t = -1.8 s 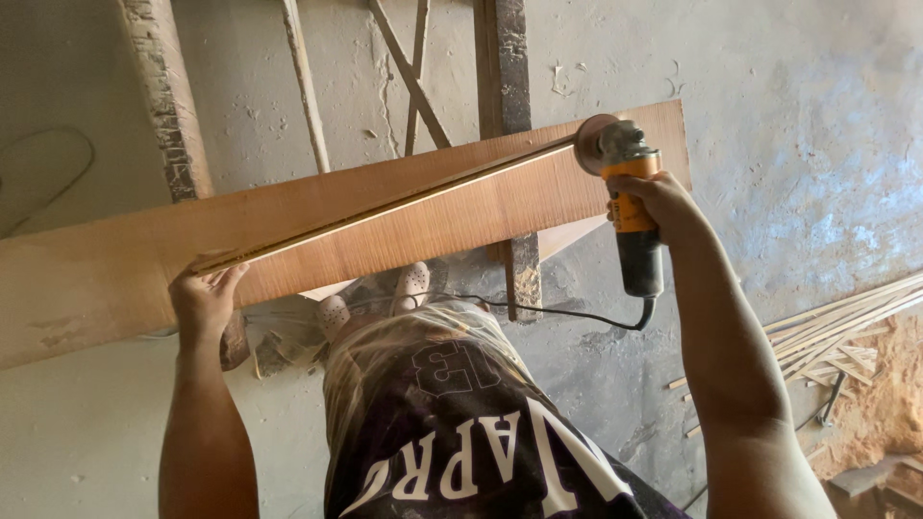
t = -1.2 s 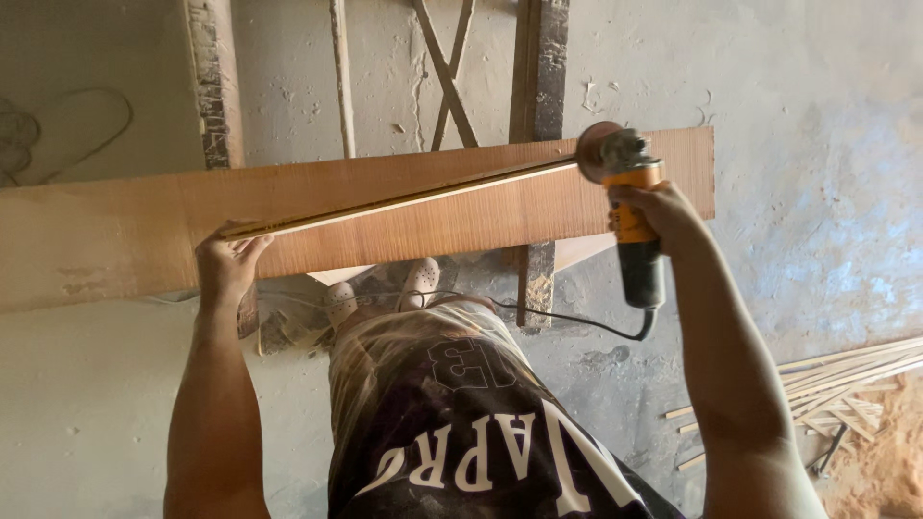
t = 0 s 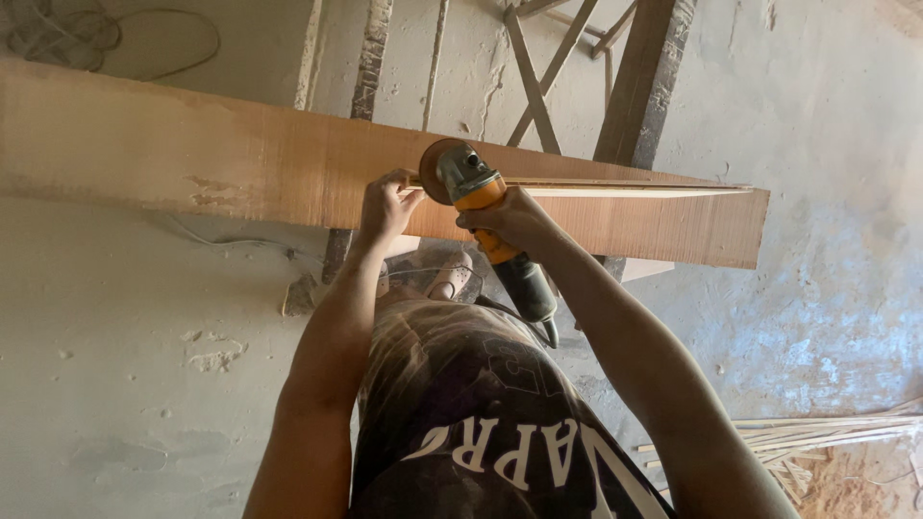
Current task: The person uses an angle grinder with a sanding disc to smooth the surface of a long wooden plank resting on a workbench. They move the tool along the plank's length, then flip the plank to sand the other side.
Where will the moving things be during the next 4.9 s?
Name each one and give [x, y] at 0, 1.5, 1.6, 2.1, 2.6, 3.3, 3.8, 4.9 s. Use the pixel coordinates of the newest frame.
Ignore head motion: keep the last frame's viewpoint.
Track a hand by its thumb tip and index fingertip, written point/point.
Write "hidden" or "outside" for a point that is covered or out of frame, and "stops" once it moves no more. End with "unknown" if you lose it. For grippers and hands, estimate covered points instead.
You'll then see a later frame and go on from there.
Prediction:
orange and black angle grinder: [490, 225] [679, 254] [695, 256] [770, 279] [733, 331] [692, 356] [682, 346] [644, 290]
long thin pale wooden board: [574, 189] [567, 193] [564, 192] [558, 198] [600, 196] [535, 211] [536, 217] [563, 206]
left hand: [424, 187]/[418, 180] [418, 188]/[414, 176] [418, 189]/[413, 177] [426, 199]/[409, 172] [579, 202]/[569, 169] [538, 190]/[517, 175] [495, 253]/[536, 228] [460, 189]/[434, 173]
right hand: [461, 225]/[470, 218] [660, 243]/[660, 246] [679, 243]/[678, 246] [771, 256]/[763, 258] [735, 314]/[727, 309] [687, 346]/[683, 337] [675, 335]/[672, 327] [627, 284]/[629, 274]

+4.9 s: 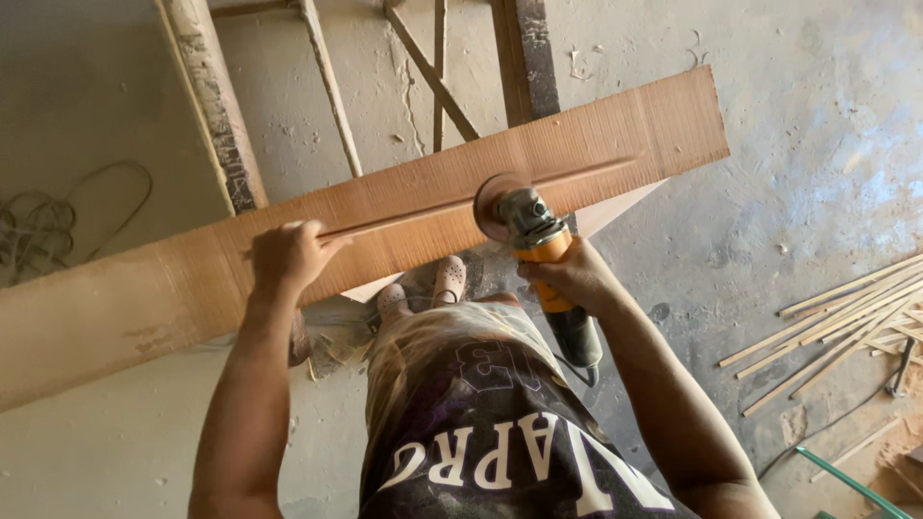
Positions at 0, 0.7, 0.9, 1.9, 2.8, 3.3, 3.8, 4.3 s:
orange and black angle grinder: [547, 268] [513, 250] [498, 249] [653, 209] [660, 185] [549, 212] [455, 233] [395, 243]
long thin pale wooden board: [461, 205] [495, 178] [496, 181] [487, 194] [477, 191] [475, 189] [487, 182] [476, 176]
left hand: [350, 243]/[319, 241] [340, 233]/[328, 221] [355, 236]/[346, 228] [348, 241]/[339, 234] [345, 244]/[336, 235] [337, 239]/[328, 233] [346, 234]/[333, 224] [347, 226]/[334, 216]
right hand: [522, 272]/[528, 256] [484, 262]/[496, 247] [467, 258]/[479, 245] [629, 197]/[634, 197] [639, 172]/[643, 170] [523, 211]/[532, 205] [427, 240]/[438, 233] [366, 252]/[379, 238]

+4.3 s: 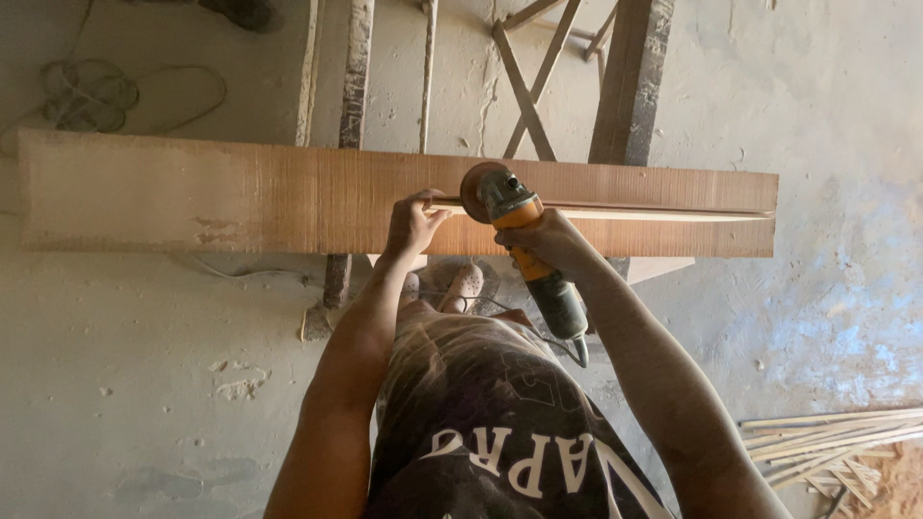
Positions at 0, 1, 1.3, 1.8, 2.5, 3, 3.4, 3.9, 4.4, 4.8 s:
orange and black angle grinder: [526, 242] [505, 240] [542, 240] [550, 248] [536, 245] [625, 269] [687, 281] [743, 267] [655, 248] [585, 239]
right hand: [499, 240]/[508, 233] [479, 242]/[489, 236] [516, 240]/[525, 239] [524, 246]/[536, 245] [511, 248]/[521, 245] [604, 261]/[609, 263] [675, 267]/[674, 270] [736, 245]/[732, 249] [638, 233]/[640, 237] [563, 231]/[570, 232]

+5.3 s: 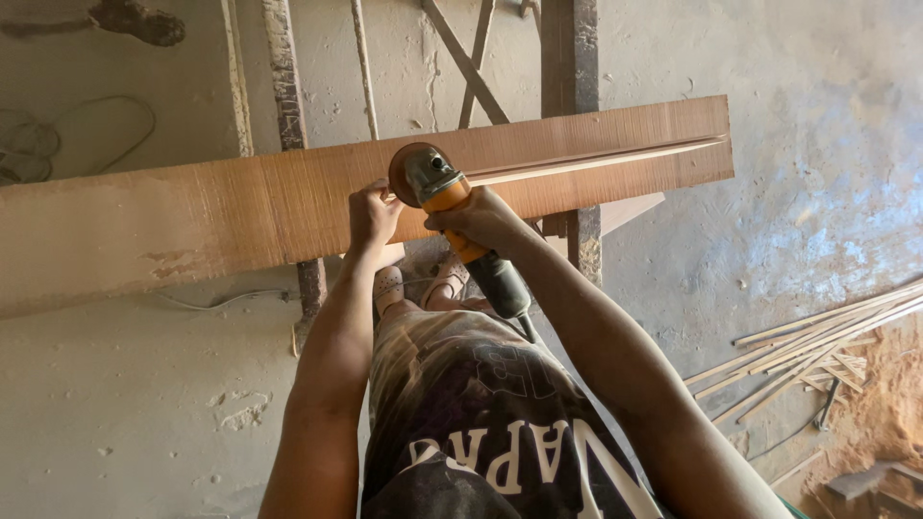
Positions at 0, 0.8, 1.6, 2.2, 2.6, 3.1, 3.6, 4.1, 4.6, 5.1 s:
orange and black angle grinder: [460, 222] [629, 226] [756, 219] [711, 348] [735, 394] [712, 428] [688, 444] [694, 431] [700, 376] [644, 332]
long thin pale wooden board: [551, 169] [552, 182] [524, 171] [535, 192] [619, 225] [641, 276] [595, 275] [610, 269] [644, 201] [644, 201]
short wide wooden board: [389, 255] [389, 255] [389, 255] [389, 255] [389, 255] [389, 255] [389, 255] [389, 255] [389, 255] [428, 253]
left hand: [407, 192]/[398, 187] [419, 206]/[411, 197] [396, 204]/[380, 160] [447, 212]/[420, 205] [545, 223]/[526, 216] [574, 285]/[559, 279] [541, 288]/[528, 287] [547, 296]/[528, 281] [562, 351]/[560, 359] [379, 256]/[365, 246]
right hand: [431, 227]/[441, 221] [610, 211]/[613, 215] [757, 197]/[747, 199] [722, 330]/[710, 333] [746, 378]/[738, 380] [720, 417]/[707, 416] [691, 434]/[674, 434] [698, 421]/[683, 419] [706, 369]/[700, 360] [651, 325]/[639, 320]

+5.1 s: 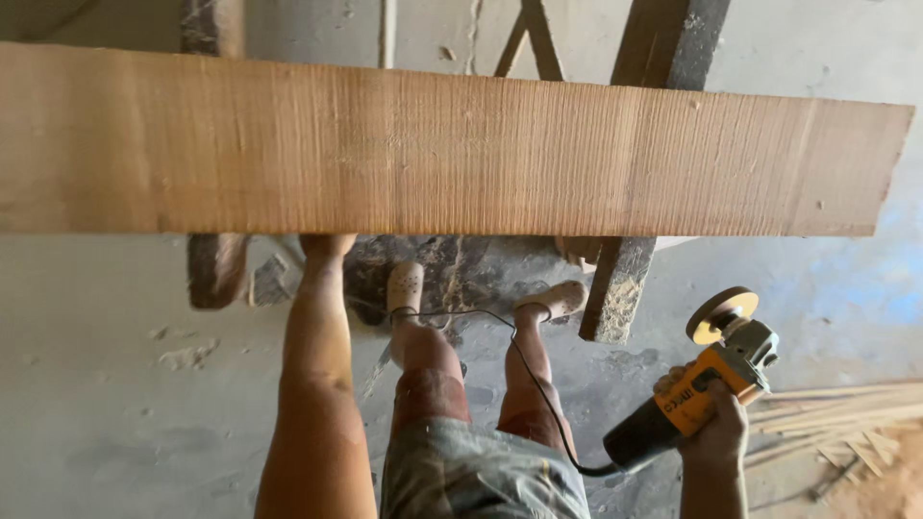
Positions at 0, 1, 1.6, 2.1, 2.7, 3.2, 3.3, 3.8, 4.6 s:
orange and black angle grinder: [701, 389] [863, 426] [905, 394] [579, 194] [525, 161] [664, 156] [682, 143] [608, 124] [463, 141]
short wide wooden board: [397, 248] [520, 290] [553, 85] [543, 79] stops
left hand: [360, 205]/[342, 188] [355, 279]/[351, 270] [393, 84]/[368, 90] [517, 251]/[510, 271] [498, 175]/[525, 192] [638, 152]/[654, 178] [652, 142]/[668, 171] [583, 121]/[613, 165] [445, 165]/[483, 174]
right hand: [715, 384]/[698, 367] [873, 435]/[870, 390] [918, 390]/[919, 342] [545, 189]/[557, 184] [495, 150]/[517, 150] [649, 130]/[655, 141] [664, 114]/[668, 128] [582, 97]/[590, 113] [429, 136]/[458, 130]

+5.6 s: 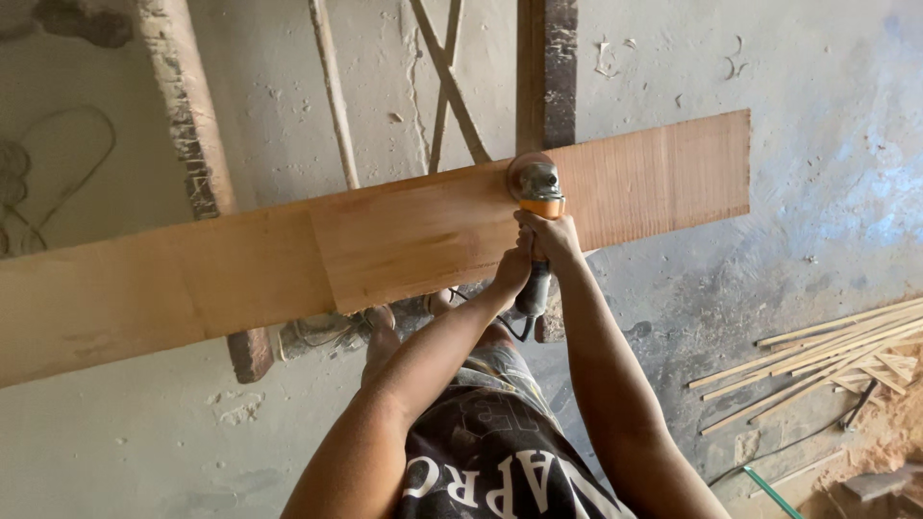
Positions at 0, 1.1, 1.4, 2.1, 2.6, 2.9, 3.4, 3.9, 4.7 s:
orange and black angle grinder: [538, 228] [358, 248] [354, 260] [397, 261] [496, 243] [539, 241] [476, 254] [390, 278] [518, 269]
left hand: [525, 228]/[543, 257] [339, 261]/[383, 274] [344, 276]/[388, 281] [387, 273]/[419, 274] [472, 253]/[499, 262] [524, 246]/[544, 268] [463, 261]/[490, 271] [382, 291]/[401, 284] [499, 280]/[514, 287]
right hand: [519, 214]/[526, 219] [324, 250]/[342, 250] [326, 268]/[349, 261] [372, 269]/[394, 261] [471, 243]/[483, 246] [518, 233]/[526, 239] [451, 254]/[465, 257] [360, 290]/[382, 282] [498, 269]/[506, 264]

